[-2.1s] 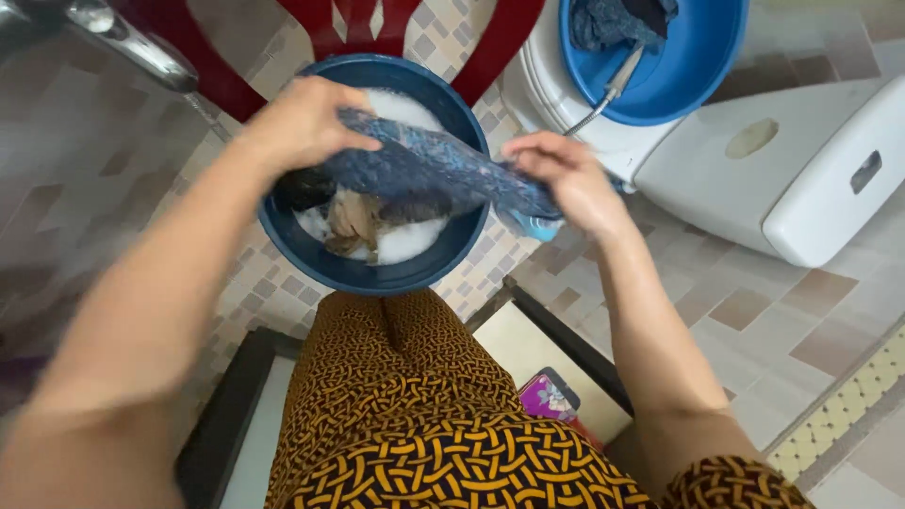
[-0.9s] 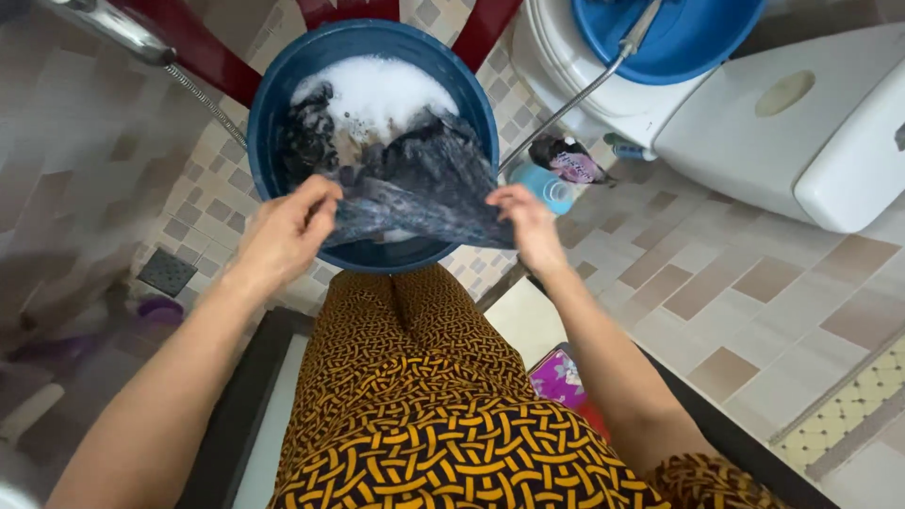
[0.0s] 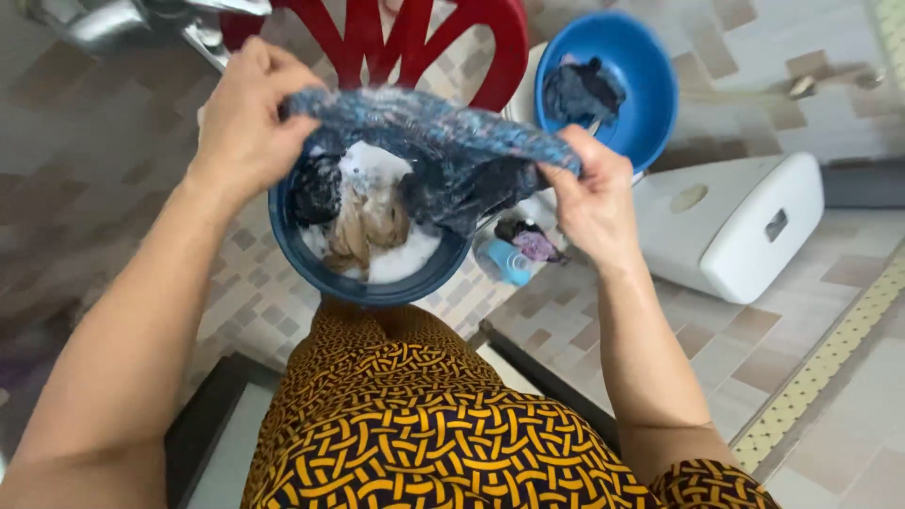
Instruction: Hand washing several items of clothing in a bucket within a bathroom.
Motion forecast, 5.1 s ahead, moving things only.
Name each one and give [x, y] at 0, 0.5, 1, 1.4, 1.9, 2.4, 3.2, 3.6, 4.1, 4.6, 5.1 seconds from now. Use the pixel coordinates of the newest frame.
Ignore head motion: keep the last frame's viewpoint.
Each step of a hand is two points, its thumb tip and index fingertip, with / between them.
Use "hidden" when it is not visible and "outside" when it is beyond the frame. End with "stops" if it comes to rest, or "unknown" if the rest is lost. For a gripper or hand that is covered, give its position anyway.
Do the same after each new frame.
dark blue patterned garment: [445, 148] [487, 98] [437, 123] [458, 193] [390, 163] [386, 193] [416, 161] [390, 145] [411, 172] [386, 215] [370, 221]
tan garment: [365, 229] [365, 229] [365, 229] [365, 229] [365, 229] [365, 229] [365, 229] [365, 229] [375, 213] [386, 196] [396, 180]
left hand: [312, 124]/[318, 105] [388, 118]/[381, 116] [397, 174]/[382, 146] [350, 184]/[357, 172] [329, 137]/[330, 134] [350, 180]/[351, 186] [359, 171]/[358, 180] [363, 153]/[350, 141] [365, 198]/[367, 199] [387, 250]/[367, 266] [382, 255]/[361, 242]
right hand: [538, 159]/[541, 167] outside [562, 51]/[514, 41] [581, 168]/[579, 166] [439, 166]/[438, 172] [387, 177]/[385, 171] [369, 162]/[367, 172] [388, 143]/[394, 152] [364, 176]/[365, 175] [388, 191]/[397, 189] [392, 178]/[403, 186]

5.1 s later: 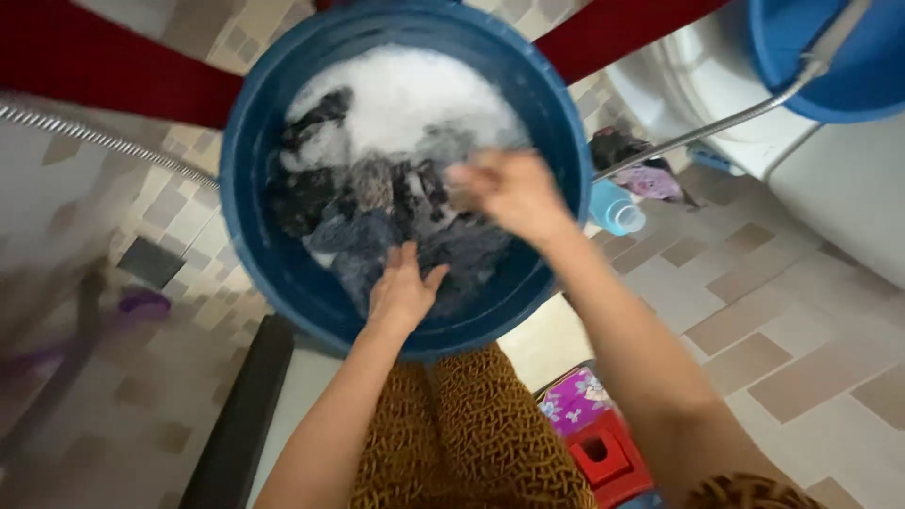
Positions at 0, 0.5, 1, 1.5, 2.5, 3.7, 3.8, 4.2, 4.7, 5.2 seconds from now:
dark blue patterned garment: [417, 257] [380, 308] stops
tan garment: [464, 184] [564, 254] [462, 225] [446, 125] [393, 159] [403, 144] [379, 125] [459, 168] [508, 259] [477, 190]
left hand: [436, 268]/[406, 240] [417, 175]/[386, 122] [453, 187]/[409, 134] [436, 253]/[443, 240] [370, 144]/[397, 141] [363, 144]/[383, 142] [345, 146]/[390, 153] [488, 193]/[486, 159] [503, 242]/[534, 190] [505, 244]/[482, 238]
right hand: [456, 173]/[474, 179] [773, 266]/[720, 275] [509, 219]/[511, 195] [435, 161]/[434, 109] [401, 143]/[416, 124] [419, 122]/[427, 117] [412, 134]/[419, 112] [489, 149]/[484, 132] [571, 188]/[513, 193] [462, 180]/[480, 156]

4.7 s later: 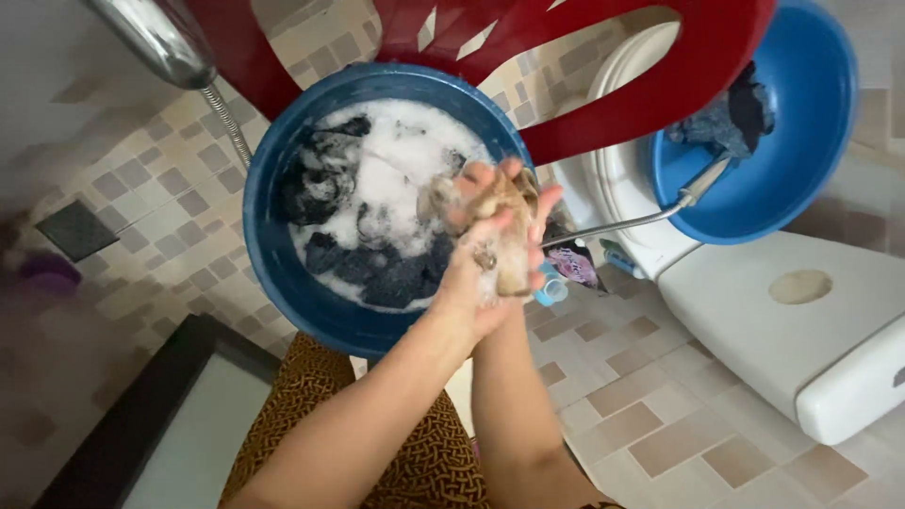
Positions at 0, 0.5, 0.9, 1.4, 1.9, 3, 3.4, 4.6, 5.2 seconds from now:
dark blue patterned garment: [385, 271] [385, 271] [385, 271] [397, 245] [386, 206] [399, 185] [386, 183] [409, 200] [419, 203]
tan garment: [498, 226] [461, 208] [610, 209] [717, 150] stops
left hand: [500, 209]/[525, 184] [470, 255]/[450, 248] [467, 283]/[448, 237] [376, 208]/[362, 195] [380, 209]/[400, 242] [427, 243]/[418, 216] [385, 136]/[385, 142] [393, 225]/[386, 216] [395, 186]/[407, 195]
right hand: [546, 194]/[506, 188] [447, 196]/[465, 182] [672, 189]/[648, 175] [495, 194]/[503, 173] [418, 172]/[448, 157] [414, 196]/[423, 165] [383, 204]/[408, 167] [434, 189]/[436, 160] [454, 152]/[476, 153]

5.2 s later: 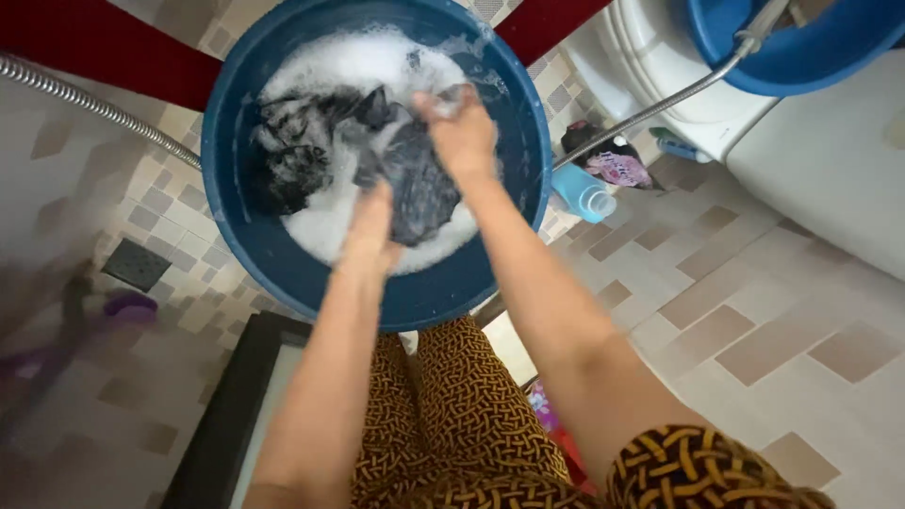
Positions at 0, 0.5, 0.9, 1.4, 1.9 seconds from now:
dark blue patterned garment: [414, 177] [458, 294] [440, 346] [382, 155] [396, 169]
left hand: [378, 167]/[400, 170] [408, 247]/[309, 203] [201, 312]/[131, 317] [368, 202]/[385, 163] [440, 227]/[433, 193]
right hand: [437, 101]/[466, 92] [614, 357]/[692, 340] outside [441, 182]/[417, 136] [433, 231]/[421, 171]

